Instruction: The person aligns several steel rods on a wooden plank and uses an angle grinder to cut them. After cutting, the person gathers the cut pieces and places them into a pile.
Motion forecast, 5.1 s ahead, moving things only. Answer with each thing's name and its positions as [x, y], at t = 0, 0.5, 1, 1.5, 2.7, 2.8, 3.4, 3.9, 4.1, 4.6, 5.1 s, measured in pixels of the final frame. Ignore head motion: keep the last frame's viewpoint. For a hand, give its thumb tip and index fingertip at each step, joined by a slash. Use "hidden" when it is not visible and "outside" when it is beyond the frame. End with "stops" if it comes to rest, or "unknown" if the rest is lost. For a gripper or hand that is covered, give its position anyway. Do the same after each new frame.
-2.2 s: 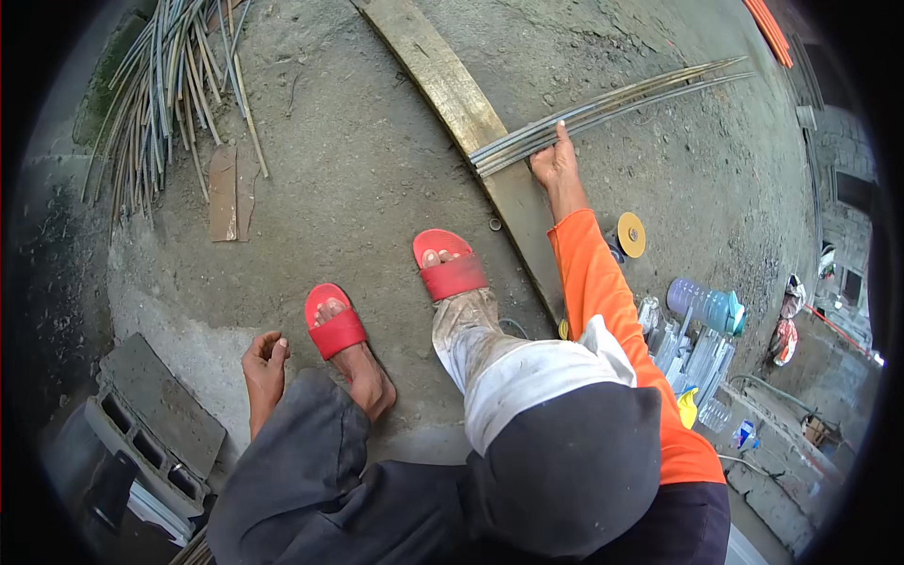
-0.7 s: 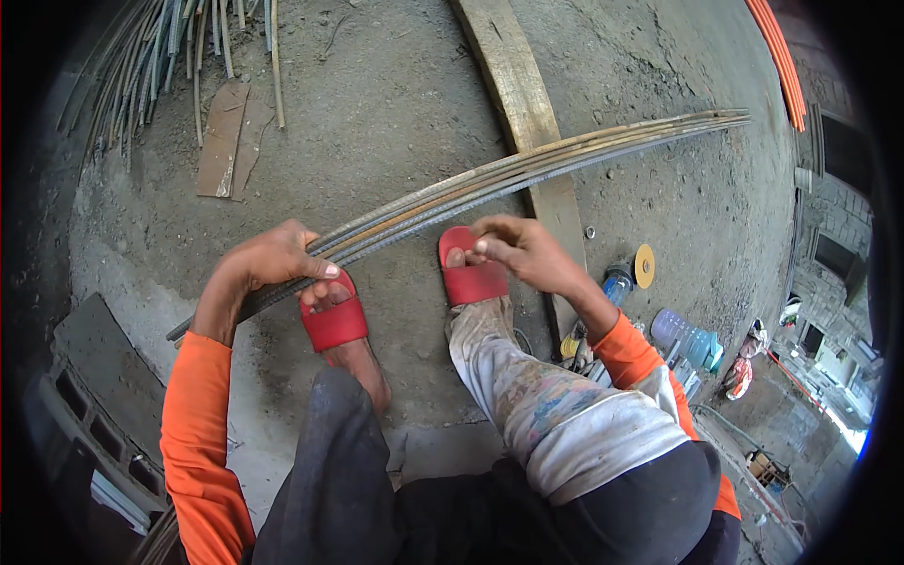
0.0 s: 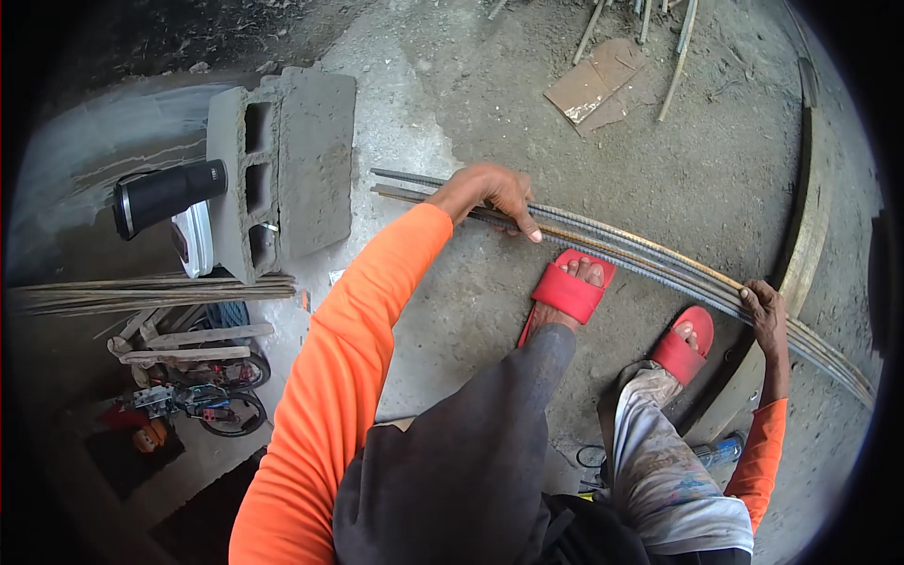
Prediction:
bundle of long steel rods: [643, 257] [636, 251] [694, 275] [724, 287] [646, 254] [646, 253] [653, 254] [693, 277] stops
left hand: [533, 242]/[512, 229] [542, 212]/[516, 212] [484, 193]/[469, 197] [490, 199]/[476, 196] [588, 239]/[571, 226] [580, 237]/[563, 223] [564, 228]/[547, 217] [547, 217]/[527, 210] stops
right hand: [744, 287]/[746, 296] [721, 270]/[727, 283] [685, 253]/[685, 259] [681, 260]/[691, 253] [719, 287]/[735, 281] [715, 283]/[732, 279] [734, 293]/[749, 273] [756, 304]/[758, 281] [756, 304]/[760, 281] [751, 300]/[760, 286] [746, 294]/[755, 289]

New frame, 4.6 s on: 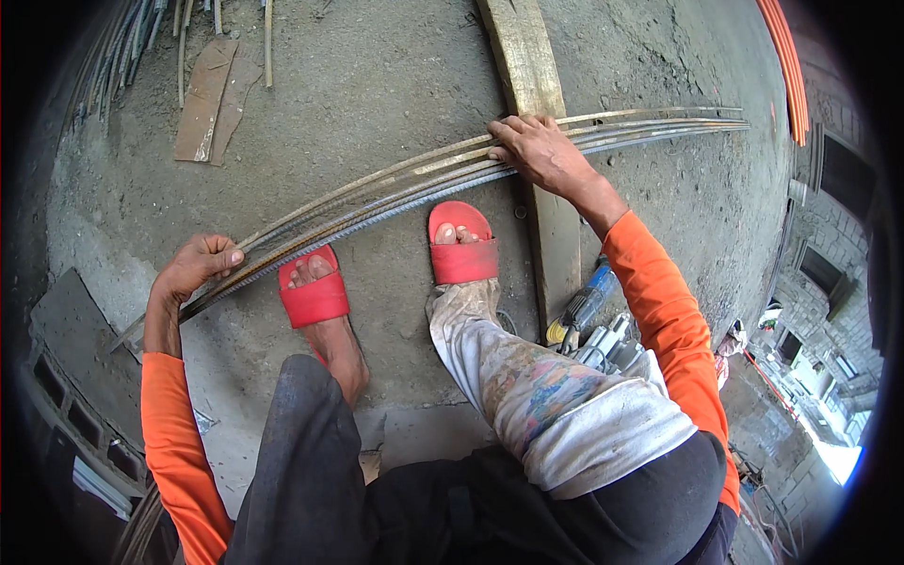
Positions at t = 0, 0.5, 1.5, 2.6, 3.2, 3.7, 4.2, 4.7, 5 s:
bundle of long steel rods: [412, 185] [411, 181] [313, 228] [312, 228] [272, 250] [265, 254] [351, 207] [368, 197] [372, 196]
left hand: [243, 255]/[227, 267] [241, 254]/[228, 266] [278, 269]/[270, 247] [296, 257]/[289, 236] [235, 282]/[223, 274] [244, 277]/[231, 269] [311, 252]/[298, 237] [255, 278]/[245, 270] [240, 286]/[234, 277]
right hand: [494, 151]/[497, 130] [487, 149]/[496, 136] [489, 167]/[500, 141] [466, 175]/[478, 150] [391, 196]/[412, 166] [382, 202]/[401, 167] [500, 163]/[512, 121] [536, 168]/[529, 185] [533, 165]/[517, 169]

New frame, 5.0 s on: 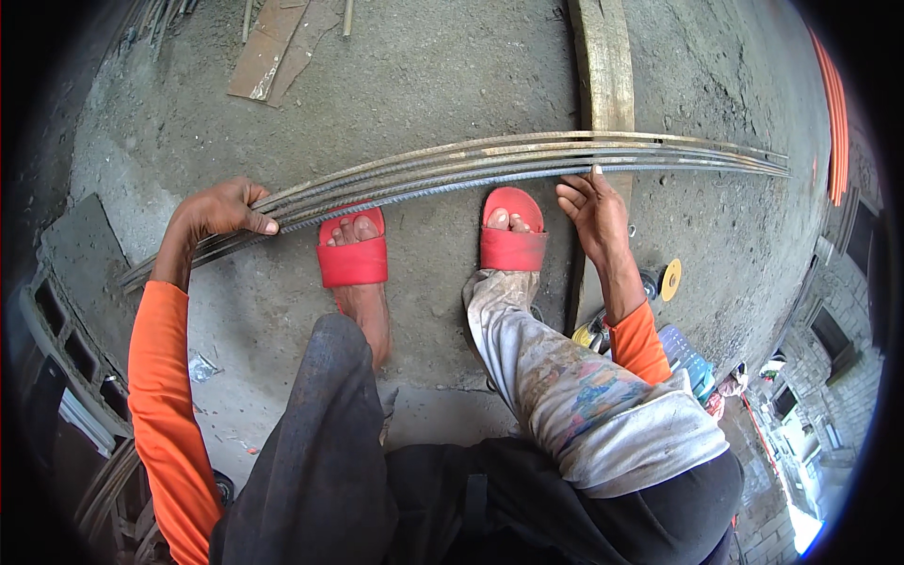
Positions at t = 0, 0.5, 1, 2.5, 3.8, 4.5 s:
bundle of long steel rods: [452, 165] [433, 170] [405, 178] [466, 164] [493, 164] [493, 164]
left hand: [276, 236]/[270, 225] [319, 223]/[311, 200] [314, 230]/[310, 207] [422, 172]/[394, 193] [328, 457]/[354, 422] outside/[227, 549]
right hand: [594, 168]/[577, 169] [589, 168]/[578, 167] [521, 172]/[505, 170] [586, 143]/[570, 135] [597, 360]/[575, 351] [606, 422]/[577, 392]

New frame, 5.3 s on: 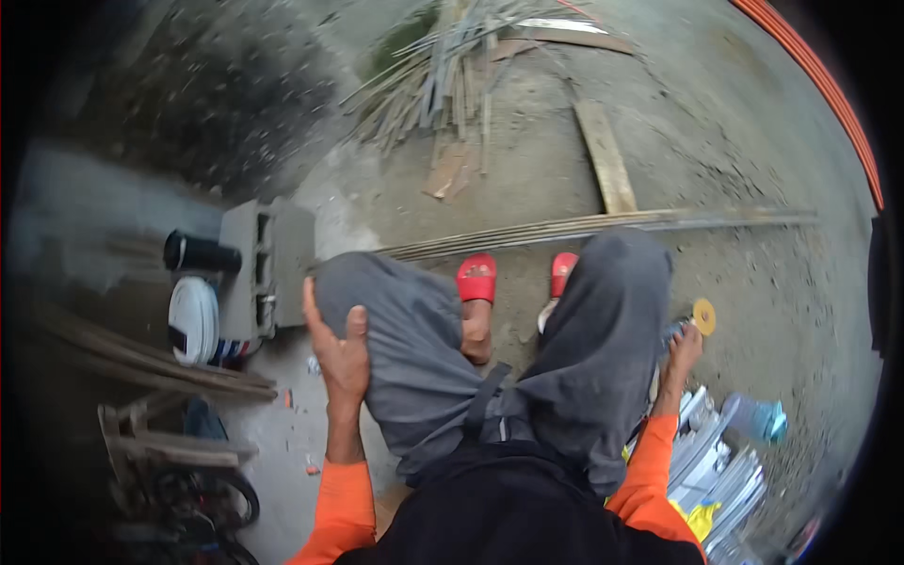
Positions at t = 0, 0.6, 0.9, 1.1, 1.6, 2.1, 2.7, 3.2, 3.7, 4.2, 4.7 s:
white cigarette: [279, 295] [279, 295] [282, 295] [289, 293] [327, 285] outside [460, 562] [392, 556] [247, 332] [285, 302] [285, 295]
left hand: [354, 312]/[302, 286] [295, 297]/[290, 308] [289, 286]/[287, 297] [300, 283]/[298, 292] [335, 294]/[336, 287] outside/[471, 487] outside outside [307, 430]/[306, 316] [300, 299]/[289, 295] [291, 295]/[281, 290]
right hand: [686, 313]/[684, 316] [704, 229]/[704, 204] [714, 246]/[721, 220] [725, 259]/[733, 233] [678, 260]/[698, 229] [673, 251]/[691, 229] [691, 251]/[704, 228] [685, 243]/[696, 221] [719, 238]/[725, 221] stops

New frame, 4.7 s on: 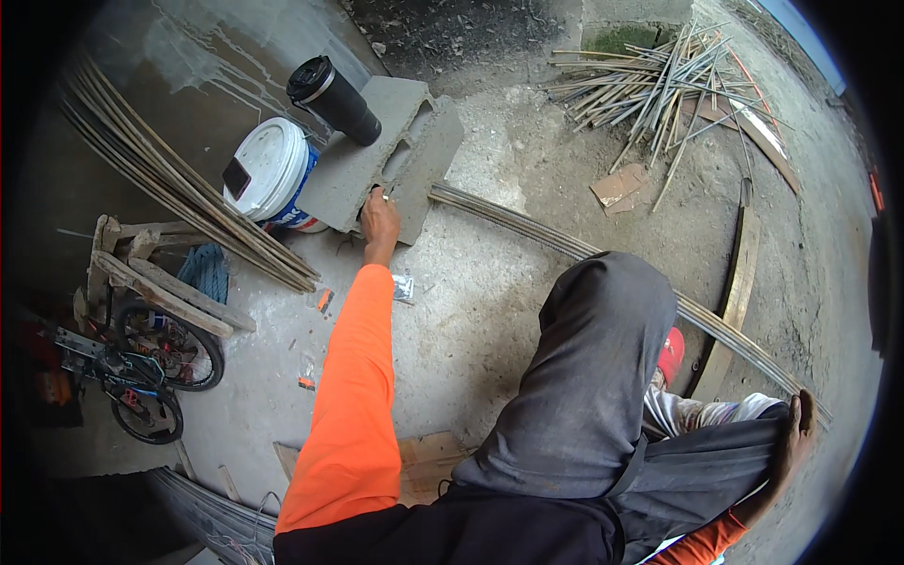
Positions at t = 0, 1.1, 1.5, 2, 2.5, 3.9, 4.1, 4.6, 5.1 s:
blue angle grinder with yellow disc: hidden [706, 446] [689, 437] [735, 425] [731, 392] [727, 359] stops
left hand: [388, 200]/[379, 189] [480, 270]/[489, 280] [592, 146]/[576, 125] [727, 377]/[733, 360] [702, 398]/[708, 381] [667, 321]/[669, 300] stops
right hand: [799, 401]/[805, 390] [701, 468]/[690, 465] [699, 431]/[686, 431] [748, 419]/[739, 413] [746, 380]/[738, 377] [714, 371]/[726, 373] [714, 368]/[726, 369] stops

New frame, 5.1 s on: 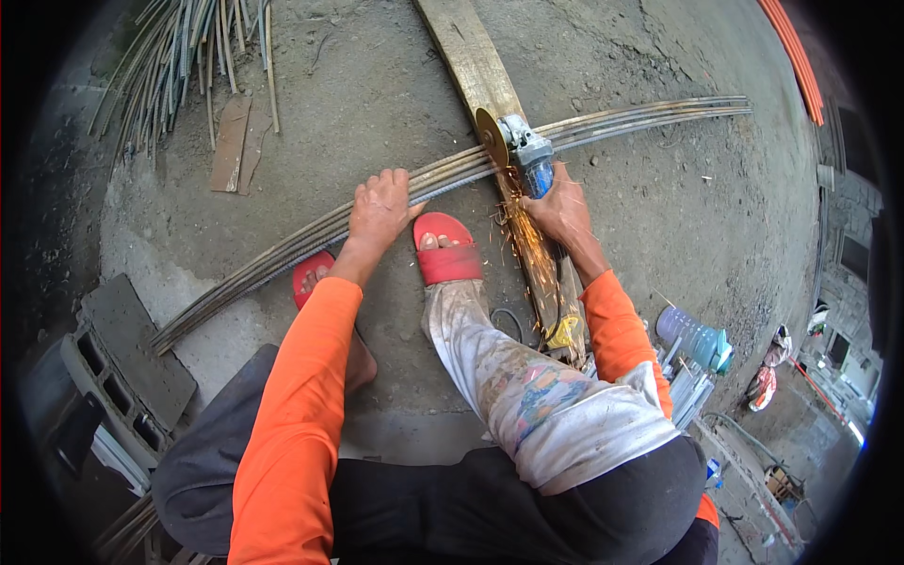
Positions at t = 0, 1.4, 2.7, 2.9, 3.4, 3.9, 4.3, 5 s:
blue angle grinder with yellow disc: [534, 169] [545, 190] [538, 176] [541, 184] [544, 192] [537, 175] [547, 203] [540, 183]
right hand: [525, 199]/[549, 181] [534, 221]/[558, 196] [526, 206]/[549, 184] [528, 217]/[551, 195] [531, 221]/[555, 200] [526, 208]/[550, 188] [534, 231]/[558, 212] [528, 216]/[554, 195]

